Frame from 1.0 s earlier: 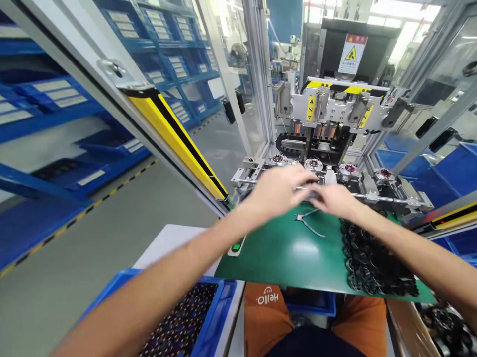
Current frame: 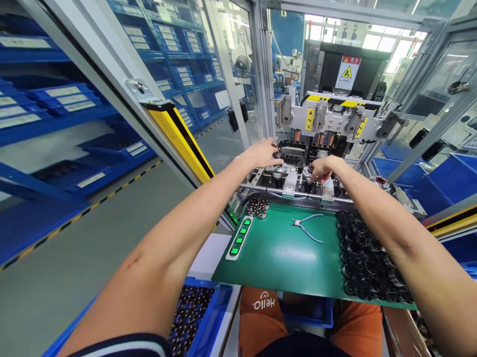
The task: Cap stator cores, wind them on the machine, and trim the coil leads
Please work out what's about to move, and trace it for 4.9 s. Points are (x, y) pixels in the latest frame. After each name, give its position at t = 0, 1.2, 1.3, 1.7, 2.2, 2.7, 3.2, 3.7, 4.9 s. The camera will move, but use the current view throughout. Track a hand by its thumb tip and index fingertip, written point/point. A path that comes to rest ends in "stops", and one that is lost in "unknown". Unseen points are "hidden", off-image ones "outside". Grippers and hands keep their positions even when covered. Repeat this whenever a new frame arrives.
copper-wound stator: (276, 155) (279, 230) stops
copper-wound stator: (312, 169) (293, 235) stops
red-wound stator: hidden (346, 174) (343, 174) (342, 175) (348, 162) (277, 247) stops
red-wound stator: (380, 181) (378, 178) (375, 178) (374, 181) (379, 184) (297, 253) stops
black-capped stator core: hidden hidden hidden hidden hidden hidden hidden (364, 239) (288, 273)
black-capped stator core: hidden hidden hidden hidden hidden hidden (381, 240) (376, 239) (319, 274)
left hand: (282, 161)/(277, 157) (346, 179)/(343, 172) (346, 178)/(340, 173) (345, 182)/(338, 177) (355, 167)/(345, 164) (277, 253)/(275, 252) (351, 249)/(352, 238) (366, 245)/(360, 243) (291, 280)/(287, 263)
right hand: (306, 177)/(309, 173) (379, 183)/(378, 176) (374, 189)/(375, 184) (370, 194)/(376, 194) (375, 194)/(381, 199) (297, 274)/(297, 257) (380, 248)/(377, 238) (380, 251)/(379, 248) (315, 285)/(315, 269)

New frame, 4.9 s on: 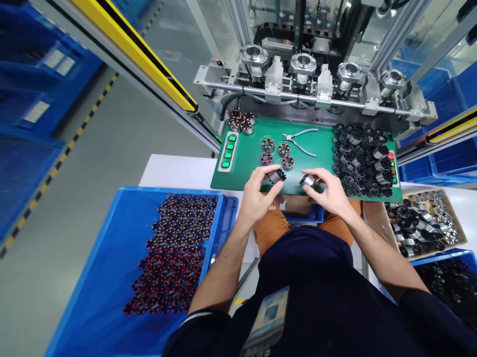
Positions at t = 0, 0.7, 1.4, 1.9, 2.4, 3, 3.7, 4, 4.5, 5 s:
black-capped stator core: (277, 177) (272, 174) (247, 44) (248, 46) (249, 45) (254, 54) stops
black-capped stator core: (308, 180) (299, 173) (304, 53) (301, 52) (302, 53) (302, 62) stops
black-capped stator core: hidden hidden hidden hidden hidden hidden hidden (344, 140) (300, 168) (272, 183)
black-capped stator core: hidden hidden hidden hidden hidden hidden (387, 130) (381, 140) (386, 167) (301, 183)
left hand: (280, 183)/(276, 170) (274, 176)/(273, 165) (258, 71)/(247, 37) (244, 63)/(247, 39) (245, 61)/(250, 40) (261, 74)/(255, 48) (346, 135)/(347, 125) (349, 146)/(349, 141) (311, 175)/(304, 158) (279, 187)/(275, 176)
right hand: (304, 187)/(304, 175) (296, 176)/(296, 166) (303, 66)/(303, 47) (294, 67)/(302, 49) (294, 69)/(302, 52) (298, 96)/(295, 59) (365, 139)/(367, 134) (357, 145)/(362, 145) (354, 185)/(357, 171) (295, 189)/(294, 180)

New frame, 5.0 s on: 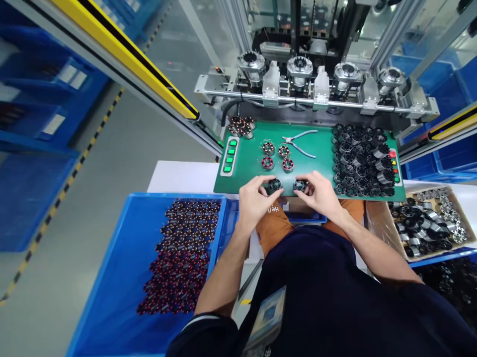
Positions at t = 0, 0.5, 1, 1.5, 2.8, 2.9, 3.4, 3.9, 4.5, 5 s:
red-wound stator: (268, 164) (268, 164) (268, 164) (268, 164) (268, 164) (268, 164) (268, 164) (268, 164) (268, 164) (264, 176)
black-capped stator core: (274, 185) (267, 180) (270, 184) (292, 129) (345, 69) stops
black-capped stator core: (301, 185) (303, 182) (298, 184) (360, 116) (391, 78) (393, 75) stops
left hand: (281, 189)/(276, 179) (273, 184)/(268, 174) (277, 186)/(272, 177) (296, 142)/(287, 125) (342, 92)/(339, 66) (342, 106)/(347, 71) (263, 70)/(248, 53) (297, 72)/(294, 54) (269, 170)/(248, 153) (276, 178)/(250, 163)
right hand: (296, 191)/(294, 182) (301, 189)/(300, 177) (292, 190)/(291, 180) (350, 133)/(348, 116) unknown

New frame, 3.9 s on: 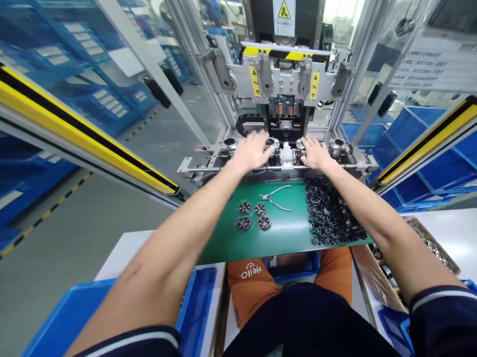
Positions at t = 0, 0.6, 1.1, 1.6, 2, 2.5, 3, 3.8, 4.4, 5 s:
red-wound stator: (244, 224) (244, 224) (242, 239) (291, 302) (303, 302) (317, 289) (310, 290) (308, 293) (303, 306) (299, 295)
left hand: (268, 147)/(265, 135) (247, 231)/(226, 217) (253, 239)/(226, 228) (296, 305)/(276, 280) (302, 313)/(296, 304) (296, 297)/(298, 303) (299, 288)/(300, 292) (302, 309)/(290, 279) (314, 311)/(309, 295) (313, 301)/(305, 284)
right hand: (302, 152)/(302, 135) (367, 186)/(364, 180) (364, 220)/(371, 214) (376, 252)/(373, 240) (303, 307)/(303, 278) (316, 294)/(315, 262) (311, 297)/(311, 264) (309, 299)/(310, 268) (312, 288)/(313, 288) (307, 297)/(308, 296)

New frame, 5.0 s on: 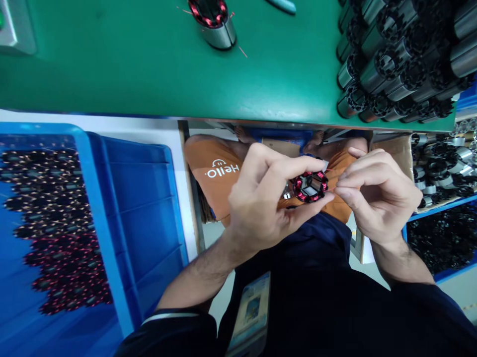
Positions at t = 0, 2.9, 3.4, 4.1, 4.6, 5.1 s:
red-wound stator: (310, 186) (317, 205) (330, 211) (324, 209) (326, 211) (325, 205)
left hand: (338, 199)/(330, 169) (326, 215)/(333, 201) unknown
right hand: (327, 192)/(331, 189) (346, 220)/(365, 230) (335, 239)/(356, 230) (337, 237)/(367, 231) (337, 238)/(351, 235) (346, 239)/(353, 227)

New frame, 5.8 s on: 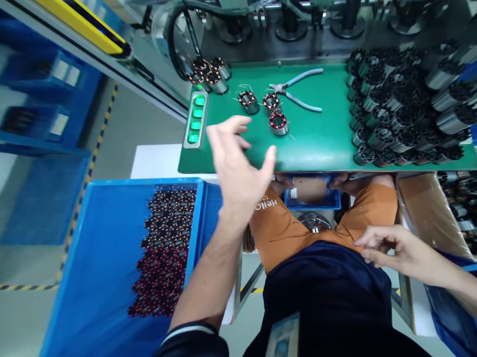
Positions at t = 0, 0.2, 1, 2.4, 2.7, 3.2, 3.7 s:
red-wound stator: (256, 157) (234, 140) stops
red-wound stator: (279, 123) (279, 123) (360, 194) (358, 225) (343, 229) (335, 231) (336, 223)
left hand: (270, 150)/(248, 118) (289, 137)/(273, 104) (346, 216)/(349, 216) (328, 213)/(318, 207) (356, 250)/(346, 206) (346, 242)/(344, 205) (357, 231)/(347, 213)
right hand: (355, 256)/(353, 252) (353, 257)/(350, 254) (370, 209)/(362, 180) (362, 233)/(350, 193) (345, 235)/(337, 196) (335, 236)/(336, 219) (345, 240)/(348, 233)

